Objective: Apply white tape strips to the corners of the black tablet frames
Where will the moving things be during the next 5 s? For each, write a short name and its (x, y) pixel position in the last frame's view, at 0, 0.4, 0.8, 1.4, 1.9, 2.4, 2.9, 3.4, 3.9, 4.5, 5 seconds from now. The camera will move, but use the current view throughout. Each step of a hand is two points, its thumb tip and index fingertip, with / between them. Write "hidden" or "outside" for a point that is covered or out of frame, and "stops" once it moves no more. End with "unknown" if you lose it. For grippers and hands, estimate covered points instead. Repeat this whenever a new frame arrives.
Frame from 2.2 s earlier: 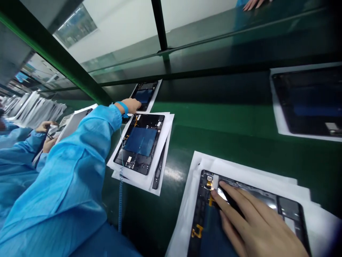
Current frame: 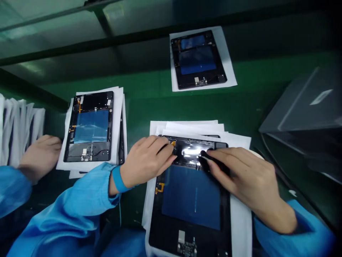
white tape strip: (259, 158) (231, 162) (227, 165) (239, 170) (239, 171) (239, 171) (242, 172) (236, 173) (230, 175) (228, 168) (225, 156)
left hand: (174, 155)/(170, 148) (199, 176)/(195, 173) (217, 168)/(211, 171) (221, 162)/(216, 167) (225, 164)/(221, 161) (221, 164)/(215, 162) (223, 165)/(216, 165) (228, 167)/(222, 165) (218, 165)/(211, 166) (220, 161)/(210, 164) (215, 159)/(209, 166)
right hand: (211, 160)/(206, 154) (233, 166)/(229, 159) (231, 169)/(224, 159) (240, 171)/(235, 161) (238, 170)/(233, 161) (238, 170)/(233, 162) (239, 170)/(234, 162) (236, 171)/(229, 158) (228, 174)/(223, 158) (228, 171)/(225, 159) (227, 163)/(227, 155)

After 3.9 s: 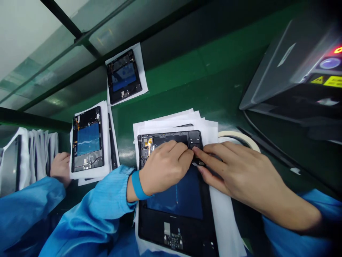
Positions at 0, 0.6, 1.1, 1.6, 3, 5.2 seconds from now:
white tape strip: (196, 164) (191, 158) (190, 147) (191, 147) hidden (186, 152)
left hand: (190, 156)/(187, 158) (188, 153)/(186, 157) (185, 152)/(184, 159) (186, 152)/(185, 158) (190, 152)/(187, 153) (149, 158)/(150, 144)
right hand: (199, 164)/(195, 149) (200, 161)/(194, 149) (201, 153)/(197, 145) (200, 153)/(199, 146) (201, 163)/(193, 149) unknown

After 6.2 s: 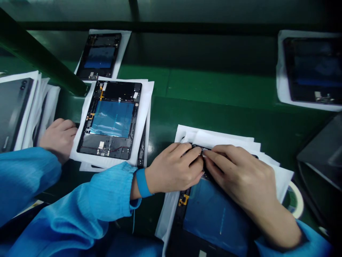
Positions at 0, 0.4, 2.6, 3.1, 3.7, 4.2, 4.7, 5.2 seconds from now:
black tablet frame with blue panel: (99, 57) (99, 57) (53, 37) (122, 105) (203, 185) (211, 194) stops
white tape strip: (203, 151) (202, 151) hidden hidden hidden (107, 75) stops
white tape strip: hidden hidden hidden hidden outside outside (309, 222) (201, 146)
left hand: (204, 171)/(200, 161) (203, 170)/(199, 162) (92, 50)/(84, 45) unknown
right hand: (207, 157)/(207, 154) (215, 167)/(205, 160) (171, 186)/(165, 167) unknown

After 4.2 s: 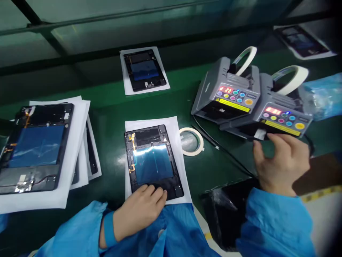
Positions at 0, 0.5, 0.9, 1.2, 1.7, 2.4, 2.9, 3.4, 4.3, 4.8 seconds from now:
white tape strip: (260, 134) (182, 150) (133, 137) (133, 139) (133, 139) hidden hidden hidden (135, 136) (135, 136)
white tape strip: (221, 110) (221, 110) (221, 110) (221, 110) (221, 110) (221, 110) (221, 110) (220, 112) (172, 135) (168, 140)
left hand: (158, 201)/(166, 192) (140, 162)/(137, 151) (139, 157)/(134, 142) (139, 157)/(135, 143) (138, 156)/(133, 143) (135, 151)/(136, 140) (135, 148)/(136, 136) (135, 147)/(135, 137) (158, 148)/(152, 146) (164, 142)/(161, 145)
right hand: (255, 146)/(268, 134) (177, 157)/(174, 152) (137, 139)/(133, 135) (137, 140)/(133, 138) (136, 142)/(134, 139) (203, 152)/(200, 141) (240, 134)/(252, 124) (216, 126)/(219, 117) (177, 139)/(175, 136) (172, 143)/(166, 137)

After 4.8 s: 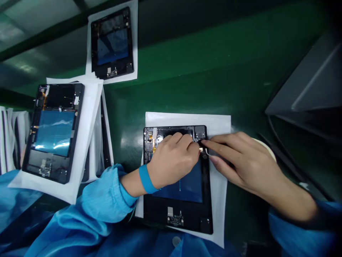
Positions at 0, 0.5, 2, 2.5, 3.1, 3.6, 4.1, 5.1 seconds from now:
white tape strip: (207, 152) (206, 153) (205, 153) (202, 154) (201, 154) (202, 155) (202, 156) (200, 142)
right hand: (211, 155)/(203, 144) (209, 156)/(202, 144) (208, 157)/(202, 144) (207, 156)/(201, 143) (206, 157)/(200, 144) (206, 157)/(202, 144) (206, 158)/(201, 145) (206, 149)/(204, 144)

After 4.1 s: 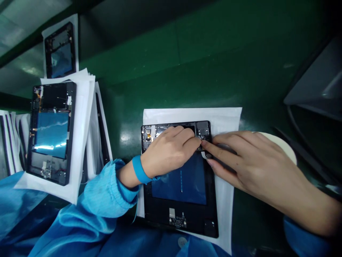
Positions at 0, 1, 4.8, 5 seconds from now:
black tablet frame with blue panel: hidden hidden (232, 165) (208, 175)
white tape strip: (204, 155) (203, 140) hidden hidden
left hand: (198, 145)/(194, 145) (194, 155)/(194, 150) unknown
right hand: (209, 158)/(203, 143) (209, 147)/(207, 142) unknown

